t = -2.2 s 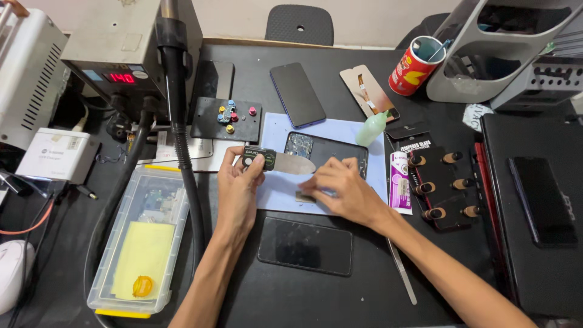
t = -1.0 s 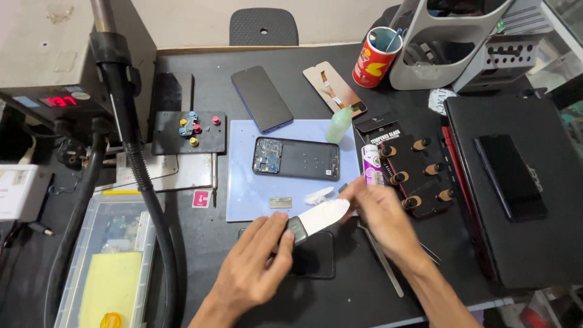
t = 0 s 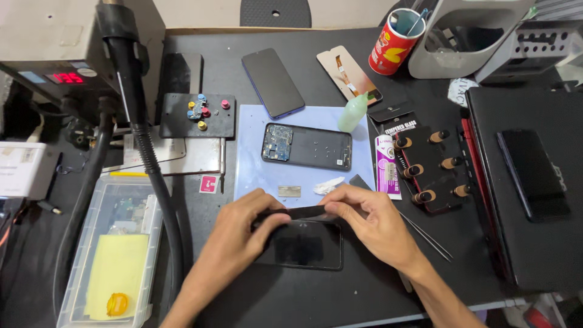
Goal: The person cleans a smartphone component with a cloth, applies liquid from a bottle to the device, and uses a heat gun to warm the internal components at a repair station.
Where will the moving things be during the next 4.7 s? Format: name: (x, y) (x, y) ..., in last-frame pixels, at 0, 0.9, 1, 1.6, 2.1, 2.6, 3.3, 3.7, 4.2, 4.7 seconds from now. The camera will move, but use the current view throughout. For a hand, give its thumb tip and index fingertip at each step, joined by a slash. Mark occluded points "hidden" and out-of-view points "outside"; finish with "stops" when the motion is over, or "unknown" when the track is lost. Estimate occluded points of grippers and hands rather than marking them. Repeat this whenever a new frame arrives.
metal pry tool with black handle: (301, 212) (289, 218) (298, 217) (319, 231) (323, 232) (347, 174) (354, 242) (349, 244) (344, 202) (296, 198)
black phone screen panel: (299, 245) (299, 245) (299, 245) (299, 245) (299, 245) (299, 245) (299, 245) (288, 259) (296, 257) (291, 258)
left hand: (286, 219)/(278, 213) (274, 220)/(273, 218) (286, 224)/(284, 227) (310, 242)/(306, 246) (304, 234)/(301, 216) (331, 316)/(329, 286) outside/(321, 325) (308, 308)/(253, 250) (327, 317)/(271, 234) (325, 309)/(263, 238)
right hand: (329, 206)/(325, 207) (326, 207)/(326, 210) (332, 196)/(331, 202) (362, 175)/(359, 191) (349, 213)/(336, 206) (352, 200)/(340, 181) (326, 245)/(335, 239) (321, 250)/(326, 244) (314, 215)/(318, 210) (272, 216)/(273, 210)

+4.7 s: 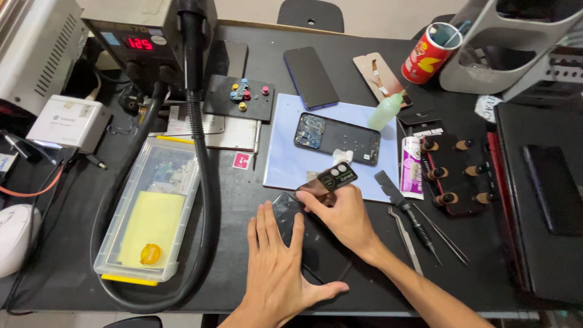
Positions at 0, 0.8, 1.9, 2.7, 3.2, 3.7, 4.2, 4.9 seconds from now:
metal pry tool with black handle: (326, 182) (313, 178) (331, 199) (320, 199) (370, 237) (313, 196) (351, 221) (321, 197)
black phone screen panel: (312, 241) (291, 220) (297, 218) (296, 214) (292, 210) (294, 223) (302, 224) (289, 224)
left hand: (345, 287)/(293, 214) (340, 285)/(291, 210) (340, 283)/(283, 210) stops
right hand: (302, 196)/(303, 191) (292, 190)/(293, 184) (307, 204)/(311, 201) (295, 194)/(299, 193) (341, 233)/(342, 231) (290, 192)/(294, 190) (323, 216)/(323, 214) (295, 194)/(300, 193)

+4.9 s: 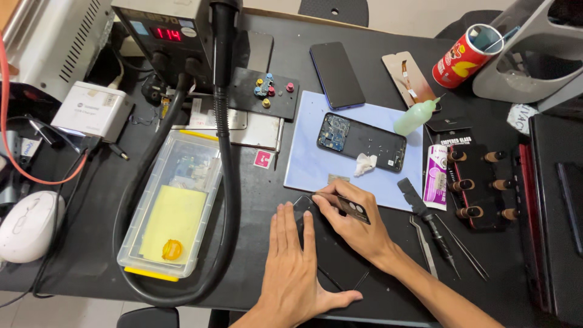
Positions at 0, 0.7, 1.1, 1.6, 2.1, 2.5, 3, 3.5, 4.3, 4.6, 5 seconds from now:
metal pry tool with black handle: (343, 205) (333, 205) (362, 228) (340, 199) (337, 205) (353, 209) (388, 245) (340, 209) (377, 244) (342, 209) (398, 257)
right hand: (318, 200)/(322, 199) (313, 200)/(318, 197) (337, 221)/(341, 219) (315, 198)/(320, 199) (312, 200)/(319, 199) (326, 211)/(334, 214) (358, 239)/(363, 239) (318, 205)/(323, 203) (351, 234)/(354, 231) (318, 205)/(323, 202) (367, 250)/(373, 248)

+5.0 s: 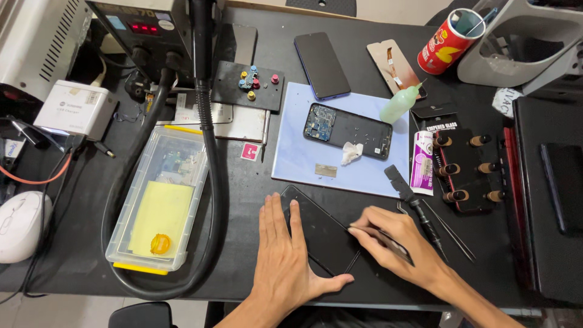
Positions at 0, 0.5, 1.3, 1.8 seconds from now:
metal pry tool with black handle: (384, 241) (323, 195) (360, 193) (363, 187)
right hand: (354, 236)/(360, 233) (302, 193)/(307, 191) (358, 219)/(377, 215) (328, 229)/(333, 215)

